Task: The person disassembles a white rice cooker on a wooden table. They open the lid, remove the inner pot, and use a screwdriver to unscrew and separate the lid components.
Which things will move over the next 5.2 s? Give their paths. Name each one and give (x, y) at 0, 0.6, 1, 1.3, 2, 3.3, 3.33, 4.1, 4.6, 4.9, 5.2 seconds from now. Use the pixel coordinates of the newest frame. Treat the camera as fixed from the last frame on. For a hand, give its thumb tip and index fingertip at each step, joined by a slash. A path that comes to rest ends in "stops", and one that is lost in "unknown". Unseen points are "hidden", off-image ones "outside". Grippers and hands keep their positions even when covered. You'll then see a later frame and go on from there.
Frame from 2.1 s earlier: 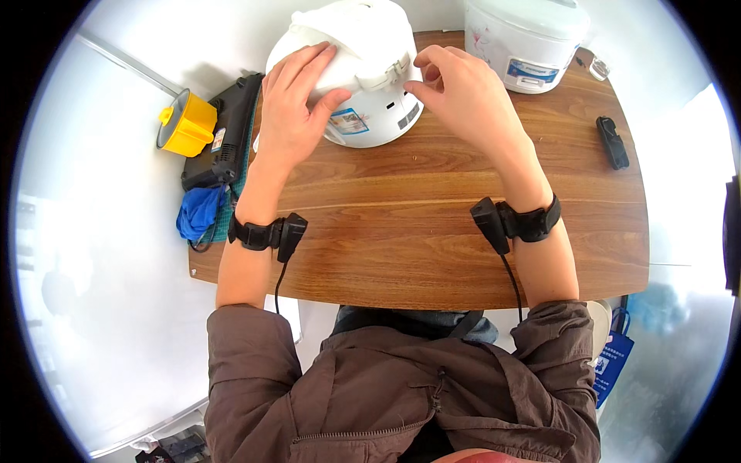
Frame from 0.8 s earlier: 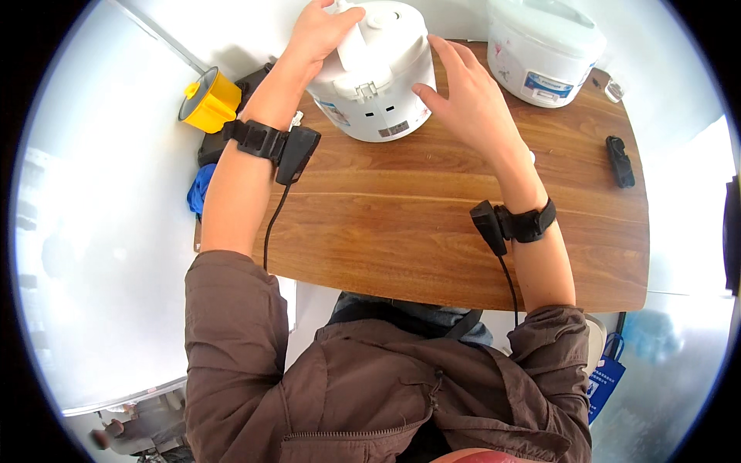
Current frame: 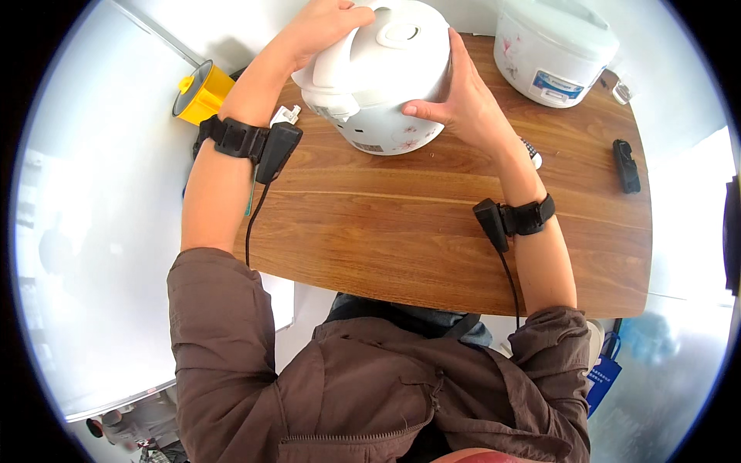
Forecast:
white rice cooker with hinged lid: (380, 76) (381, 79) (378, 84) (373, 86) (371, 103) (376, 128) (376, 127) (376, 121) stops
left hand: (369, 16)/outside (372, 13)/outside outside outside (280, 79)/(253, 68) (368, 119)/(312, 94) (367, 120)/(312, 95) (370, 118)/(324, 97) stops
right hand: (399, 113)/(448, 31) (400, 113)/(452, 38) (407, 112)/(446, 38) (410, 78)/(455, 10) (421, 33)/(424, 22) (425, 32)/(419, 27) (425, 32)/(419, 28) (426, 32)/(422, 10) (433, 29)/(428, 13) (428, 28)/(432, 4) (424, 33)/outside

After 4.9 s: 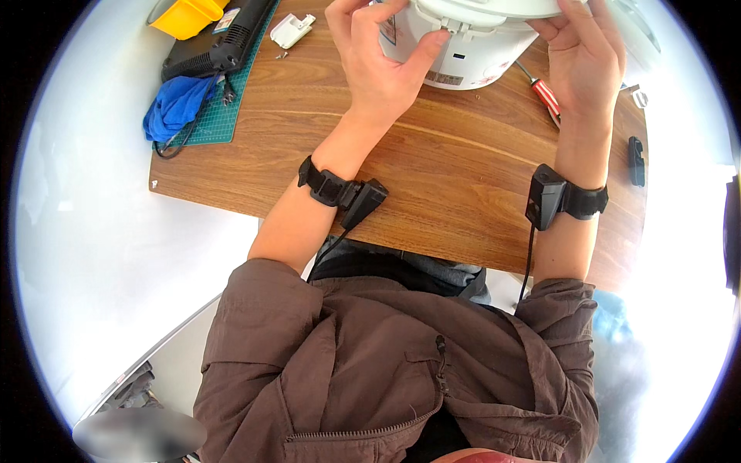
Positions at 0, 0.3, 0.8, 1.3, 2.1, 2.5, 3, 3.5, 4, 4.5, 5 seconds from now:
white rice cooker with hinged lid: (463, 35) (465, 35) (465, 5) outside outside (471, 2) (439, 18) (433, 46) (452, 48) (440, 49) (443, 50)
left hand: (445, 34)/outside (447, 34)/outside (443, 43)/outside (447, 42)/outside outside outside outside outside outside outside outside
right hand: outside outside outside outside outside outside outside (493, 7)/outside (506, 23)/outside (499, 21)/outside (500, 23)/outside

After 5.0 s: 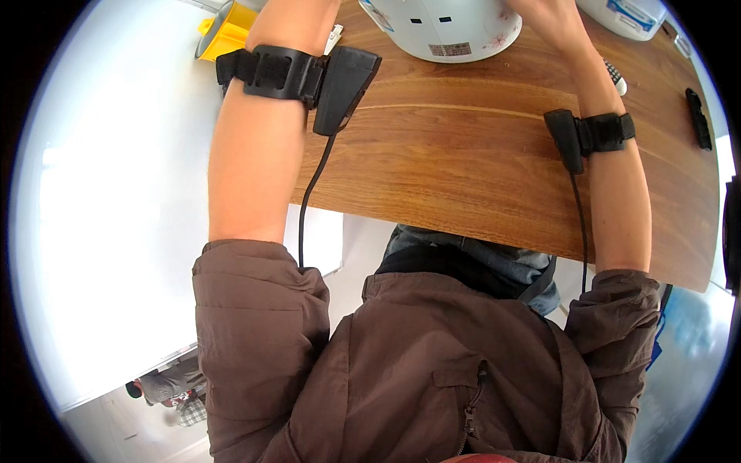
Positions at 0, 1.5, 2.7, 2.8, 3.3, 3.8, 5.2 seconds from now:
white rice cooker with hinged lid: (443, 23) (463, 20) (468, 3) (470, 3) (475, 4) (474, 9) outside

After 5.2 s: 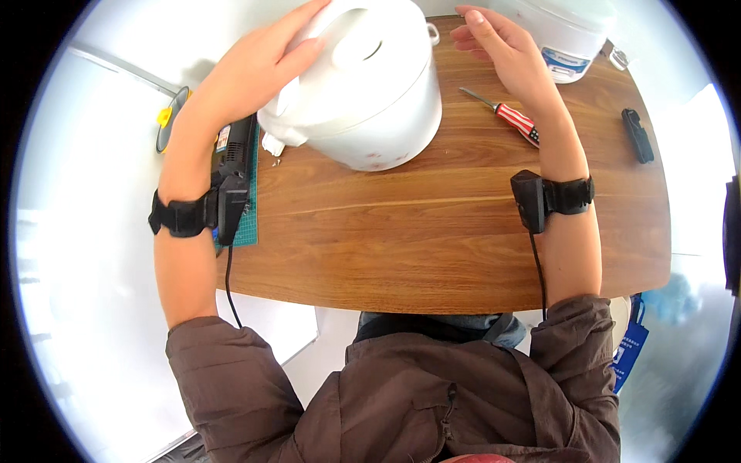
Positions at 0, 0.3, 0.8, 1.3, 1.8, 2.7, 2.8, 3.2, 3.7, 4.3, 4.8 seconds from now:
white rice cooker with hinged lid: (361, 83) (352, 93) (344, 106) (338, 115) (341, 125) (319, 142) (319, 141) (327, 145) (354, 144) (360, 146) (372, 131)
left hand: (321, 43)/(325, 6) (270, 63)/(322, 20) (210, 61)/(206, 27) (173, 87)/(194, 57) (215, 103)/(236, 75) (228, 99)/(281, 59) (227, 103)/(280, 62) (223, 110)/(270, 71) (244, 132)/(286, 102) (252, 136)/(291, 108) (269, 115)/(312, 92)
right hand: (471, 16)/(458, 18) (458, 18)/(448, 16) (414, 47)/(409, 19) (413, 68)/(405, 38) (417, 74)/(424, 58) (420, 101)/(413, 77) (420, 99)/(408, 72) (390, 106)/(389, 102) (594, 412)/(533, 416) (643, 364)/(561, 405) (602, 22)/(547, 95)

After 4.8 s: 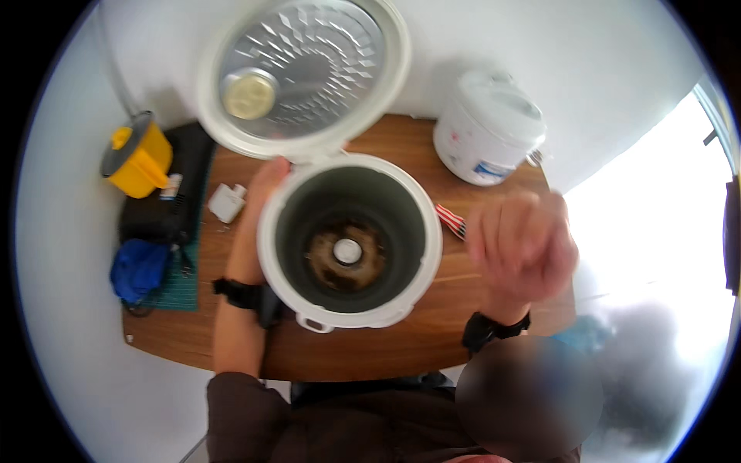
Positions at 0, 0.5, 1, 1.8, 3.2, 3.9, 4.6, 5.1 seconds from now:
white rice cooker with hinged lid: (345, 229) (344, 220) (345, 229) (350, 236) (350, 237) (354, 240) stops
stars-and-stripes screwdriver: (449, 220) (449, 220) (449, 220) (448, 212) outside hidden hidden hidden
left hand: (253, 190)/(293, 176) (288, 158)/(325, 153) (227, 133)/(249, 94) outside outside outside outside outside
right hand: (569, 222)/(528, 258) (373, 19)/outside (417, 14)/outside (460, 224)/(463, 209) (422, 99)/(438, 48) unknown

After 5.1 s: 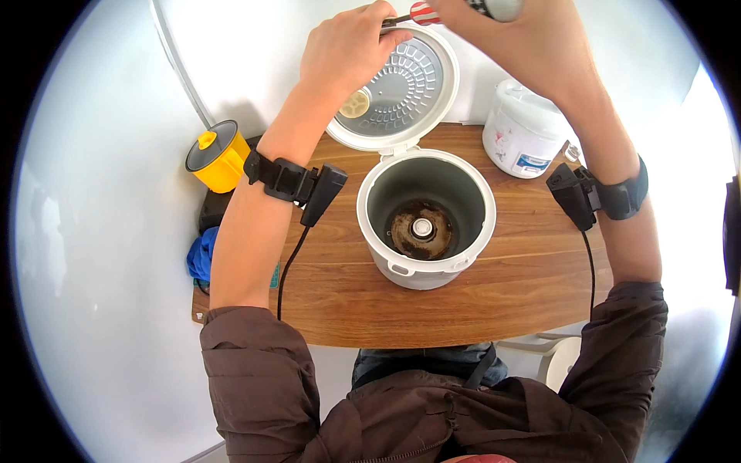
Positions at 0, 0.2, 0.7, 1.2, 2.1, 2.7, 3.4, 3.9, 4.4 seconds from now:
stars-and-stripes screwdriver: (431, 13) (445, 15) (397, 17) (389, 20) (388, 19) (447, 32) (524, 48) (483, 32) (445, 39)
left hand: (413, 31)/(389, 23) (413, 32)/(390, 25) (401, 34)/(381, 20) (396, 36)/(376, 23) (400, 37)/(375, 25) (422, 52)/(399, 28) (400, 43)/(390, 21) (389, 53)/(386, 24) (392, 53)/(387, 26)
right hand: outside outside outside outside outside outside (574, 27)/(558, 32) (545, 19)/(523, 11) (489, 24)/(475, 21)

